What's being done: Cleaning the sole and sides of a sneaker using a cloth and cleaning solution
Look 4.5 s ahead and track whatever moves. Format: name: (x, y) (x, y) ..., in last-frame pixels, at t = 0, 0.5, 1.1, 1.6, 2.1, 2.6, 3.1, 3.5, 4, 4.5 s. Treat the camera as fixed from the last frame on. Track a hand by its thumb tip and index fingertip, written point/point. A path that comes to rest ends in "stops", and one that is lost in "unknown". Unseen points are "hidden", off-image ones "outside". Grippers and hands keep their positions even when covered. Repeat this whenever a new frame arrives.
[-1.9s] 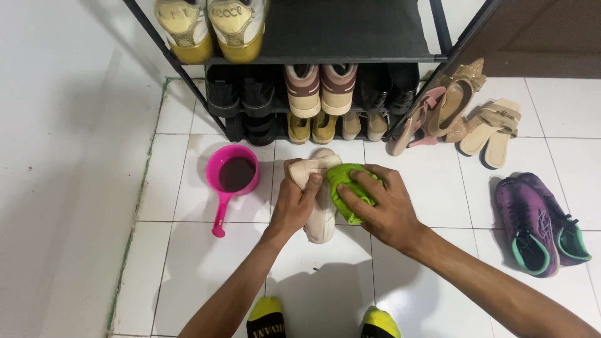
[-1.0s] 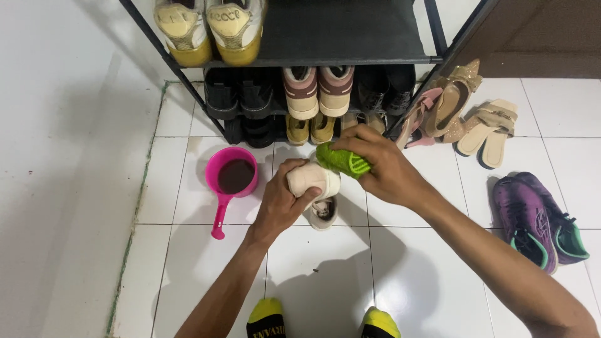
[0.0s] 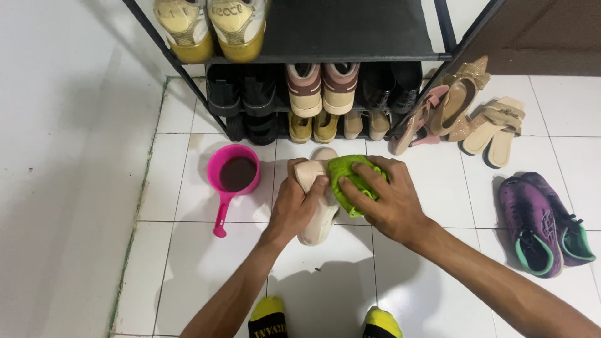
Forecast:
pale pink sneaker: (317, 199) (312, 193) (325, 199) (321, 195) (304, 183) (310, 183) (310, 184) (320, 194) (305, 181) (313, 191)
green cloth: (355, 183) (340, 218) (351, 174) (345, 164) (335, 212) (340, 188) (343, 204) (354, 155) (331, 237) (345, 152)
left hand: (323, 177)/(311, 168) (297, 148)/(293, 154) (331, 182)/(309, 150) (318, 179)/(305, 159) (295, 159)/(290, 155) (306, 155)/(301, 151) (301, 158)/(294, 152) (315, 164)/(314, 162) (291, 158)/(290, 155) (299, 164)/(298, 162)
right hand: (353, 187)/(340, 184) (342, 231)/(329, 221) (354, 181)/(342, 163) (348, 168)/(343, 141) (349, 224)/(322, 202) (357, 197)/(330, 174) (365, 218)/(334, 192) (363, 164)/(347, 140) (350, 244)/(319, 229) (354, 160)/(337, 139)

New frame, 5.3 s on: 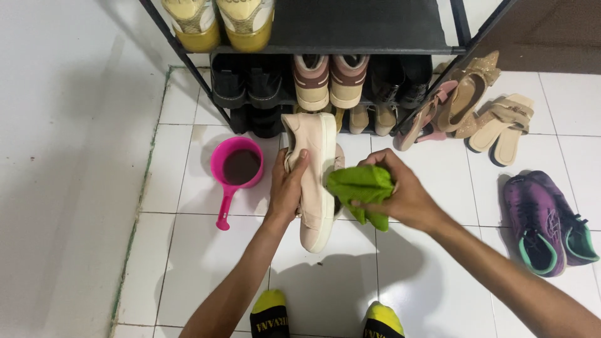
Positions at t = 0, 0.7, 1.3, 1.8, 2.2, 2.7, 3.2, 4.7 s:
pale pink sneaker: (315, 180) (323, 190) (324, 192) (323, 191) (322, 191) (318, 190) (321, 192) (303, 169)
green cloth: (362, 192) (374, 161) (351, 173) (362, 159) (366, 158) (364, 168) (371, 147) (333, 228)
left hand: (303, 152)/(301, 155) (318, 153)/(313, 162) (316, 153)/(314, 160) (316, 155)/(314, 160) (314, 153)/(312, 159) (311, 151)/(307, 156) (314, 155)/(310, 161) (287, 144)/(280, 139)
right hand: (363, 207)/(364, 166) (371, 173)/(382, 143) (374, 184)/(356, 157) (366, 167)/(362, 143) (355, 167)/(376, 127) (372, 153)/(376, 146) (392, 131)/(400, 124) (336, 253)/(319, 253)

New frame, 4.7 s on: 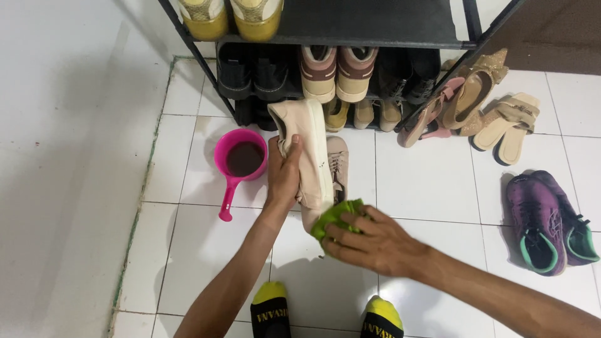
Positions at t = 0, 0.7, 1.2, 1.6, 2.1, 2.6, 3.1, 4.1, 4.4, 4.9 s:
pale pink sneaker: (309, 161) (318, 173) (338, 189) (326, 175) (340, 190) (339, 187) (316, 167) (325, 175) (320, 170) (327, 171)
green cloth: (338, 221) (346, 212) (372, 130) (350, 199) (357, 188) (372, 118) (331, 191) (351, 150) (339, 184) (352, 181)
left hand: (294, 135)/(287, 131) (310, 140)/(306, 140) (334, 158)/(329, 155) (318, 143)/(315, 141) (338, 171)/(332, 152) (340, 173)/(326, 145) (300, 141)/(296, 130) (316, 152)/(310, 131) (311, 151)/(300, 131) (317, 152)/(311, 129)
right hand: (340, 245)/(324, 245) (345, 226)/(330, 221) (371, 135)/(362, 126) (353, 209)/(338, 197) (358, 193)/(346, 172) (375, 124)/(374, 102) (339, 204)/(323, 181) (355, 156)/(352, 137) (337, 188)/(334, 169) (359, 188)/(349, 168)

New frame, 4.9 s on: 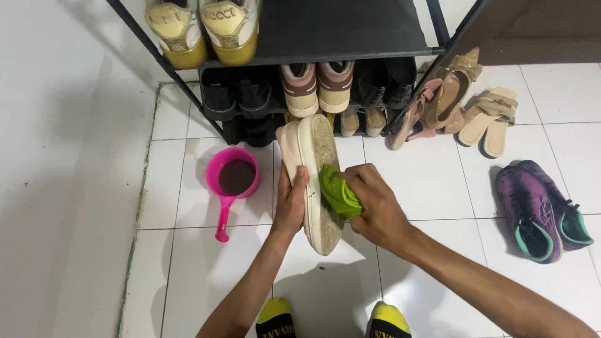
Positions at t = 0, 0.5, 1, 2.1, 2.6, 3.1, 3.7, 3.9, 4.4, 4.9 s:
green cloth: (340, 192) (340, 187) (347, 172) (323, 221) (333, 175) (330, 197) (322, 207) (328, 179) (324, 197) (343, 147)
left hand: (304, 167)/(296, 144) (302, 167)/(295, 145) (301, 166)/(289, 142) (295, 154)/(311, 158) (300, 158)/(314, 173) (301, 149)/(311, 169) (305, 159)/(317, 171) (305, 163)/(318, 176) (305, 167)/(312, 181) (309, 161)/(316, 180)
right hand: (348, 198)/(336, 179) (347, 195)/(339, 177) (353, 179)/(348, 159) (332, 228)/(314, 212) (337, 188)/(326, 163) (339, 207)/(323, 184) (329, 214)/(312, 198) (332, 196)/(319, 166) (331, 208)/(317, 188) (351, 161)/(338, 130)

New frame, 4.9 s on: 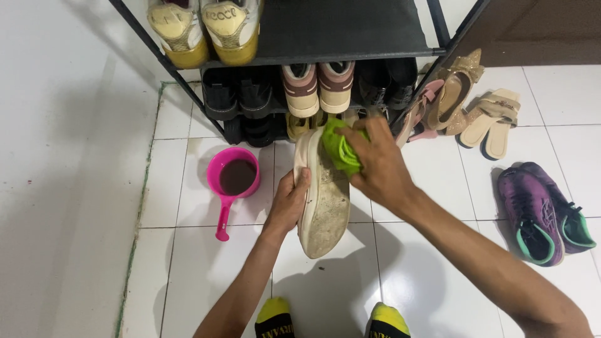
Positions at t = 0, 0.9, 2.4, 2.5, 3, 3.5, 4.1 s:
pale pink sneaker: (323, 191) (314, 187) (314, 180) (312, 176) (313, 180) (319, 184) (318, 183)
green cloth: (343, 146) (349, 196) (317, 235) (315, 258) (322, 200) (327, 206) (329, 212)
left hand: (309, 160)/(315, 180) (294, 154)/(303, 172) (294, 152)/(307, 169) (290, 154)/(305, 153) (298, 147)/(314, 158) (303, 155)/(315, 174) (298, 151)/(313, 166)
right hand: (351, 160)/(337, 130) (362, 211)/(343, 183) (322, 248)/(303, 225) (338, 278)/(304, 247) (325, 217)/(314, 182) (331, 219)/(317, 190) (333, 225)/(321, 200)

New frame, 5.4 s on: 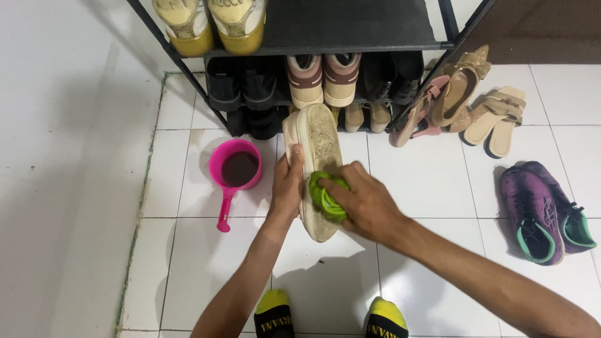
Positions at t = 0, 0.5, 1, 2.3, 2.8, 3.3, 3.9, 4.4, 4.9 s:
pale pink sneaker: (316, 172) (319, 177) (319, 176) (319, 174) (324, 179) (314, 170) (318, 173) (320, 173) (304, 160)
green cloth: (329, 195) (331, 206) (325, 245) (343, 177) (342, 198) (354, 196) (353, 191) (354, 182) (355, 208)
left hand: (300, 142)/(313, 156) (300, 146)/(316, 160) (301, 149)/(313, 164) (298, 140)/(316, 152) (309, 149)/(322, 160) (289, 140)/(303, 152) (293, 141)/(308, 157) (299, 139)/(311, 157) (272, 126)/(292, 137)
right hand: (333, 211)/(320, 182) (341, 219)/(324, 197) (343, 250)/(316, 234) (353, 192)/(340, 164) (347, 213)/(331, 182) (367, 207)/(349, 182) (363, 202)/(351, 180) (366, 192)/(350, 167) (355, 211)/(350, 193)

